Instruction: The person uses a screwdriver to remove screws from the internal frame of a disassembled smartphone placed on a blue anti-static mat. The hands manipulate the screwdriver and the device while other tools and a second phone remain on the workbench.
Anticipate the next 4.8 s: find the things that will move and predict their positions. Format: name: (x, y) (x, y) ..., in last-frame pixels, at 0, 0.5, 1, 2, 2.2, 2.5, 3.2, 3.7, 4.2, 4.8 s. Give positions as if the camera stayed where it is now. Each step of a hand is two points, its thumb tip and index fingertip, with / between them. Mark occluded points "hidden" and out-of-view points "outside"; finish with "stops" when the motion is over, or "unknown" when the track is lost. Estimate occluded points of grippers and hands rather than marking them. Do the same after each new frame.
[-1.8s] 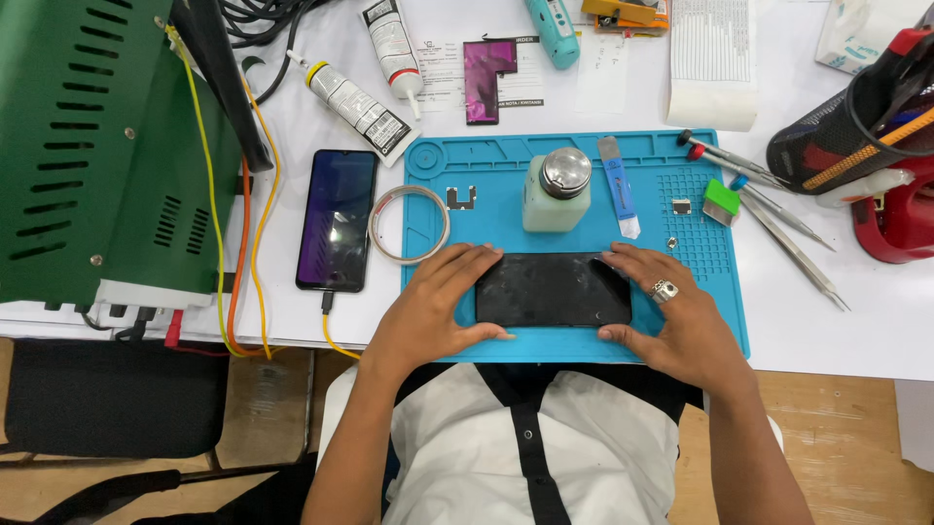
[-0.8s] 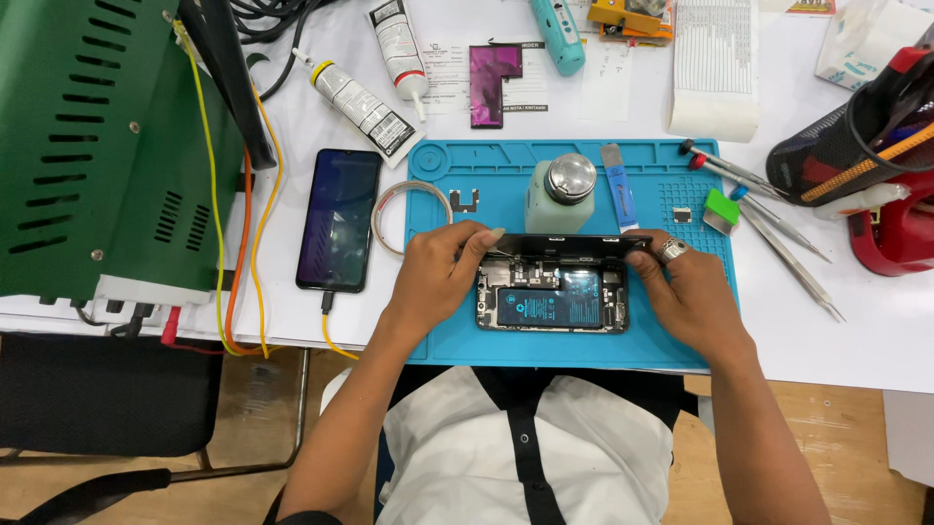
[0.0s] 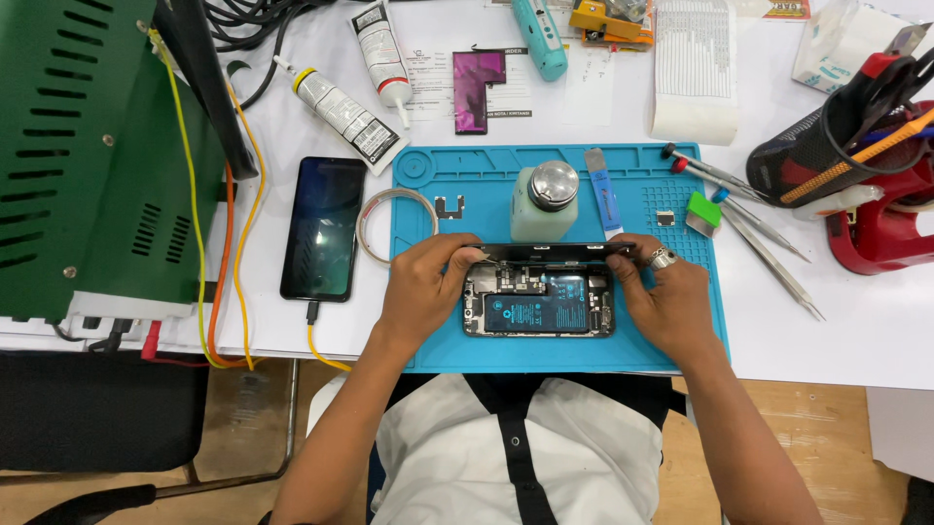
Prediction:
silver screwdriver with blue cap: (760, 226) (760, 226) (755, 216) (679, 244) (699, 242) (684, 249) (683, 239) (677, 256) (682, 251) (705, 266)
left hand: (481, 246)/(484, 242) (483, 241)/(477, 225) (480, 256)/(470, 230) (476, 256)/(473, 235) (474, 255)/(469, 230) (473, 256)/(467, 226) (473, 250)/(471, 229) (473, 253)/(470, 232) (477, 256)/(469, 236) (478, 257)/(469, 242)
right hand: (618, 253)/(612, 249) (661, 237)/(661, 220) (759, 226)/(760, 208) (673, 259)/(659, 243) (689, 254)/(685, 244) (670, 257)/(669, 247) (674, 243)/(674, 241) (680, 262)/(674, 245) (682, 261)/(675, 237) (699, 278)/(692, 254)

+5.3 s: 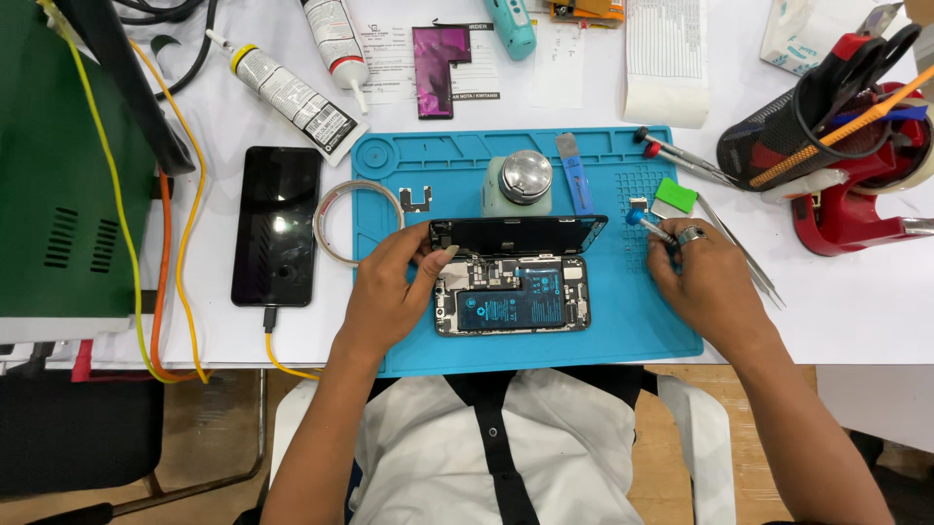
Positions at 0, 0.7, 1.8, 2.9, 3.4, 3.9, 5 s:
silver screwdriver with blue cap: (661, 235) (652, 239) (539, 298) (551, 315) (548, 316) (544, 321) (732, 221)
left hand: (441, 248)/(438, 226) (442, 258)/(435, 234) (443, 250)/(439, 226) (458, 272)/(445, 243) (495, 306)/(507, 280) (494, 306)/(508, 276) (515, 324)/(510, 275)
right hand: (651, 240)/(659, 235) (648, 248)/(652, 233) (538, 293)/(532, 289) (525, 316)/(519, 289) (522, 316)/(515, 285) (525, 315)/(517, 288) (686, 225)/(806, 192)

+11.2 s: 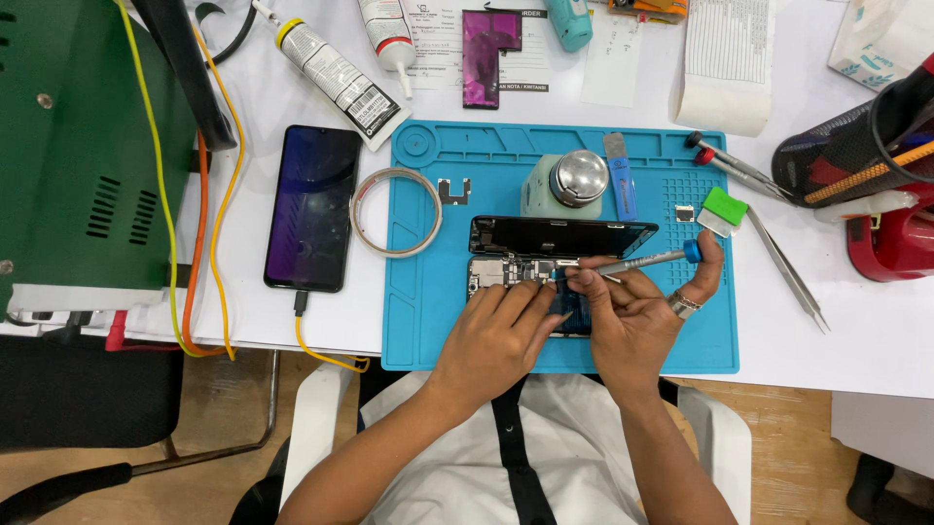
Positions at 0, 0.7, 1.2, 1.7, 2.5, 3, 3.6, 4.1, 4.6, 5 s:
left hand: (560, 314)/(552, 288) (561, 315)/(553, 288) (562, 315)/(554, 288) (562, 314)/(553, 296) (526, 319)/(559, 294) stops

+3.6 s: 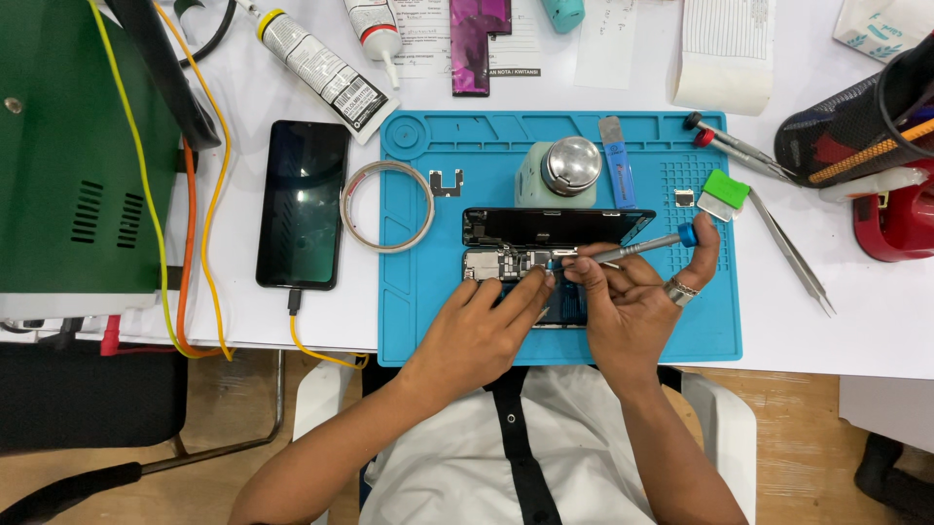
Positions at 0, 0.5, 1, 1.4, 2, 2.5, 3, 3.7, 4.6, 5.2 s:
silver screwdriver with blue cap: (629, 251) (624, 252) (627, 257) (631, 254) hidden hidden (622, 255) (571, 265) (565, 259) (561, 261)
left hand: (525, 308)/(545, 285) (525, 307)/(545, 283) (519, 310)/(542, 291) (524, 308)/(546, 284) (529, 309)/(547, 283) (527, 309)/(548, 283) (526, 309)/(546, 283) (525, 307)/(546, 278) (543, 320)/(547, 289) (565, 341)/(550, 290)

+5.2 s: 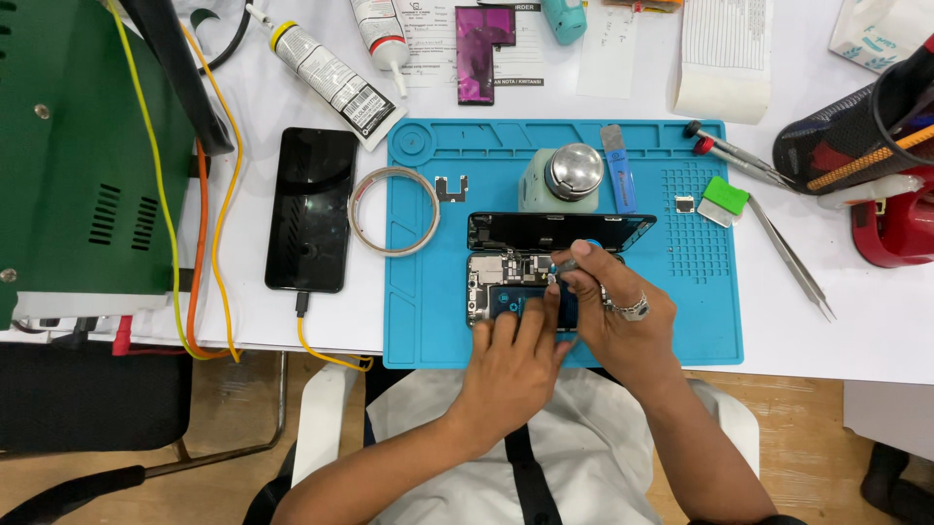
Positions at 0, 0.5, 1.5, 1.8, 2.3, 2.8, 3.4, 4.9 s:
silver screwdriver with blue cap: (565, 264) (566, 269) (784, 243) (773, 237) (761, 251) (631, 277) (632, 281) (630, 270)
left hand: (569, 343)/(554, 293) (570, 337)/(553, 288) (570, 339)/(559, 288) (570, 339)/(560, 288) (559, 337)/(552, 300) (556, 318)/(554, 302) (554, 314)/(558, 310) (553, 326)/(543, 307)
right hand: (573, 273)/(580, 247) (573, 280)/(579, 259) (731, 235)/(868, 222) (722, 234)/(857, 224) (705, 246)/(846, 226) (593, 290)/(698, 241) (596, 289)/(706, 247) (588, 276)/(703, 247)

